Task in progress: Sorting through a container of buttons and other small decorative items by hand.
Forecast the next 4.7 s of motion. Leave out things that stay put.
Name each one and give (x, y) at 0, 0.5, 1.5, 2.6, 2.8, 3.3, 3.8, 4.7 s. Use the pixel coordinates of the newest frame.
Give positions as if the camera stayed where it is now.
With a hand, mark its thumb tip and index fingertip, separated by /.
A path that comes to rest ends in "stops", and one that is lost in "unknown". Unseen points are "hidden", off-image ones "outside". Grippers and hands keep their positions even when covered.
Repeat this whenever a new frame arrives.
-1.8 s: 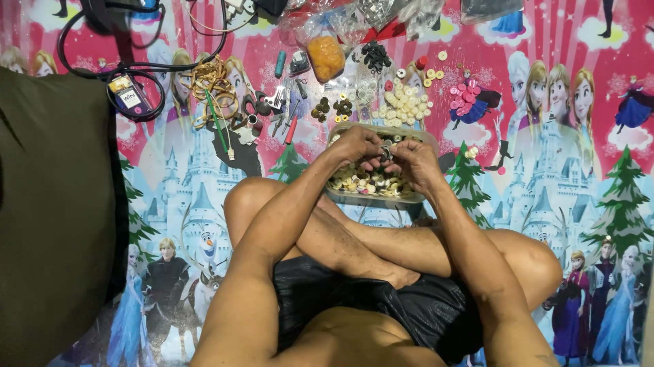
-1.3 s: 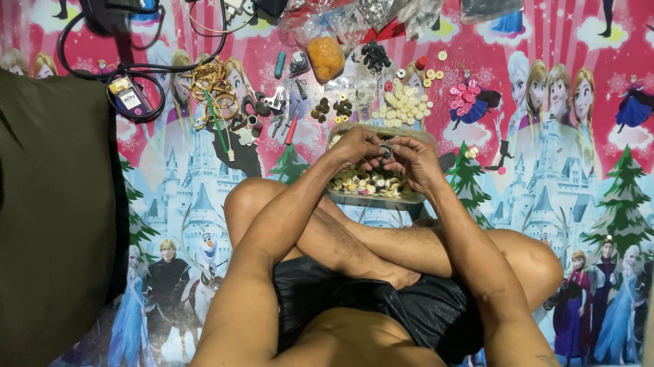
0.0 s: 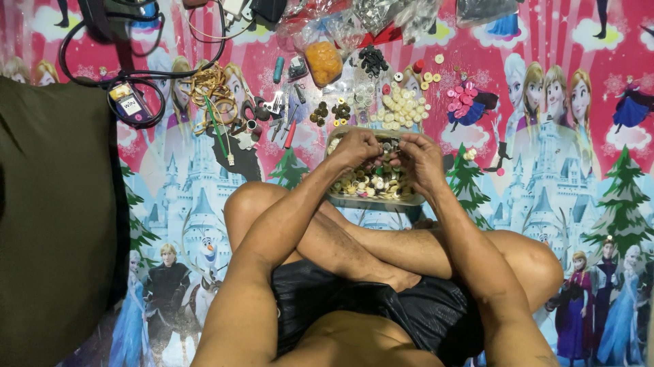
small bunch of dark buttons: (391, 149) (377, 129) hidden hidden hidden hidden hidden hidden
left hand: (380, 150)/(378, 152) (375, 168)/(377, 169) (382, 157)/(371, 152) (361, 98)/(364, 96) (360, 94)/(362, 89) (353, 92)/(358, 90) (355, 93)/(359, 94) (356, 150)/(360, 148)
right hand: (402, 142)/(403, 137) (381, 128)/(382, 124) (339, 95)/(340, 93) (386, 80)/(388, 77) (381, 58)/(381, 55) (402, 103)/(403, 98) (380, 155)/(378, 149) (373, 161)/(372, 156)

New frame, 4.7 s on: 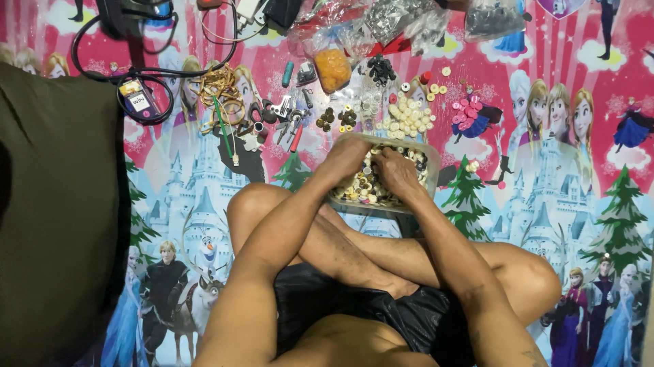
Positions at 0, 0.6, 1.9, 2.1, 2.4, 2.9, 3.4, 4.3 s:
small black button: hidden hidden (388, 153) (388, 153) (386, 150) (385, 105) (384, 67) hidden
left hand: (361, 159)/(365, 158) (376, 160)/(374, 158) (378, 155)/(378, 154) (382, 154)/(380, 152) (384, 146)/(383, 144) (370, 105)/(374, 104) (362, 100)/(369, 99) (351, 88)/(358, 85)
right hand: (377, 170)/(376, 166) (391, 158)/(390, 150) (397, 163)/(397, 161) (400, 148)/(397, 148) (393, 148)/(389, 143) (398, 105)/(400, 97) (383, 66)/(384, 59) (335, 165)/(334, 157)

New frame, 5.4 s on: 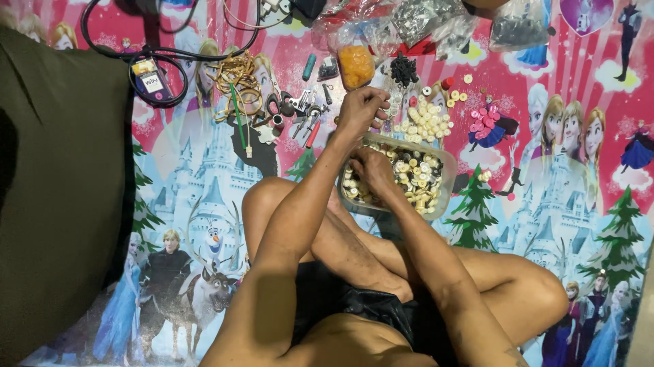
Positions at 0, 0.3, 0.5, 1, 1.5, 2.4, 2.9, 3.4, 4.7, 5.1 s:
small bunch of black buttons: hidden hidden (404, 172) (422, 183) (427, 185) hidden hidden (431, 180) (426, 176) (423, 176)
left hand: (382, 97)/(388, 96) (390, 133)/(387, 141) (375, 160)/(374, 162) (373, 164)/(373, 161) (383, 159)/(383, 158) (385, 171)/(381, 170) (383, 169)/(384, 162) (394, 181)/(395, 179) (387, 179)/(387, 176) (387, 184)/(387, 179)
right hand: (350, 165)/(353, 160) (382, 161)/(381, 159) (407, 170)/(404, 167) (426, 179)/(420, 173) (430, 179)/(424, 174) (413, 172)/(412, 173) (422, 173)/(427, 174) (431, 169)/(427, 164) (431, 164)/(419, 163) (427, 164)/(416, 163)

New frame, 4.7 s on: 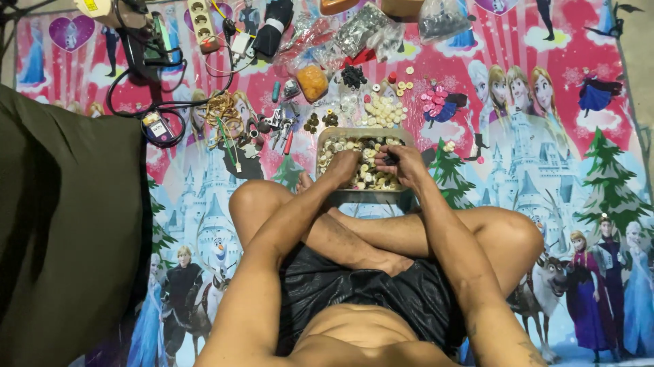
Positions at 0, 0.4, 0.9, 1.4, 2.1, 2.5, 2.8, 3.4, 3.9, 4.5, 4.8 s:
small bunch of black buttons: (388, 157) (388, 158) (378, 151) (364, 100) (362, 69) hidden hidden hidden hidden hidden hidden
left hand: (359, 169)/(360, 168) (357, 172)/(358, 168) (374, 151)/(374, 147) (359, 94)/(362, 91) (347, 73)/(352, 71) (338, 103)/(342, 102) (350, 151)/(353, 150) (353, 156)/(355, 155) (359, 172)/(362, 171) (375, 163)/(376, 155) (367, 160)/(369, 159)
right hand: (388, 145)/(380, 148) (386, 146)/(379, 149) (382, 134)/(368, 138) (369, 95)/(363, 86) (372, 63)/(364, 55) (398, 110)/(391, 104) (404, 156)/(397, 150) (381, 170)/(376, 165) (383, 169)/(378, 166) (377, 163)/(373, 158) (383, 159)/(379, 156)

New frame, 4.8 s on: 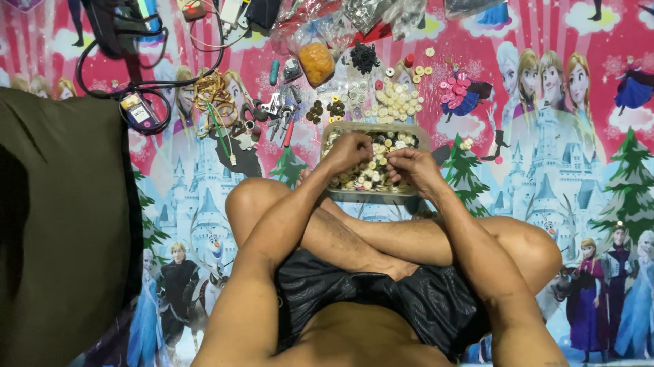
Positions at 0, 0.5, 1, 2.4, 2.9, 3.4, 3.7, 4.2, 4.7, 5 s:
small bunch of black buttons: hidden hidden (390, 167) (389, 175) (388, 174) (387, 168) (388, 164) (382, 103) (377, 52) hidden
left hand: (372, 159)/(374, 157) (375, 178)/(377, 180) (381, 166)/(384, 159) (358, 149)/(358, 149) (352, 158)/(352, 158) (358, 154)/(357, 153) (366, 150)/(364, 150) (367, 142)/(370, 143) (364, 143)/(366, 146) (360, 137)/(361, 141)
right hand: (390, 160)/(386, 155) (390, 160)/(389, 160) (389, 159)/(382, 162) (384, 169)/(382, 166) (382, 167)/(380, 168) (389, 161)/(380, 158) (394, 169)/(382, 156) (391, 105)/(391, 96) (378, 48)/(377, 45) (377, 81)/(374, 73)

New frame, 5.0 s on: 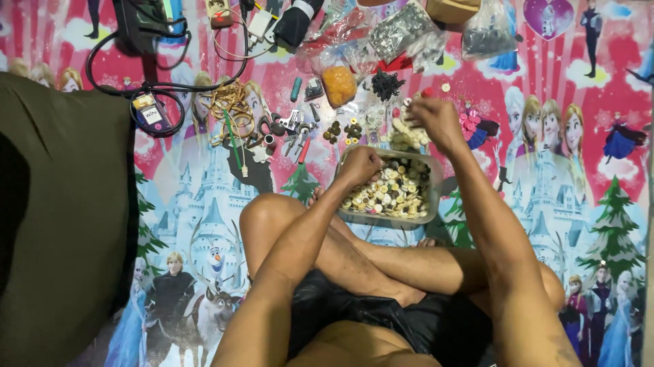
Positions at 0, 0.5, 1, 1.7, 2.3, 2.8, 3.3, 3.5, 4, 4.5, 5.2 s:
left hand: (381, 165)/(381, 169) (378, 166)/(380, 166) (375, 156)/(377, 155) (362, 134)/(366, 137) (346, 145)/(350, 147) (375, 164)/(376, 164) (373, 182)/(379, 183) (366, 183)/(367, 185) (369, 186)/(377, 188) (370, 176)/(372, 179) (369, 194)/(367, 197)
right hand: (407, 115)/(403, 107) (406, 183)/(404, 179) (382, 193)/(379, 188) (378, 143)/(378, 137) (365, 126)/(363, 125) (395, 186)/(395, 181) (387, 186)/(386, 181) (393, 188)/(392, 187) (375, 198)/(372, 191) (376, 196)/(376, 190) (392, 179)/(390, 179)

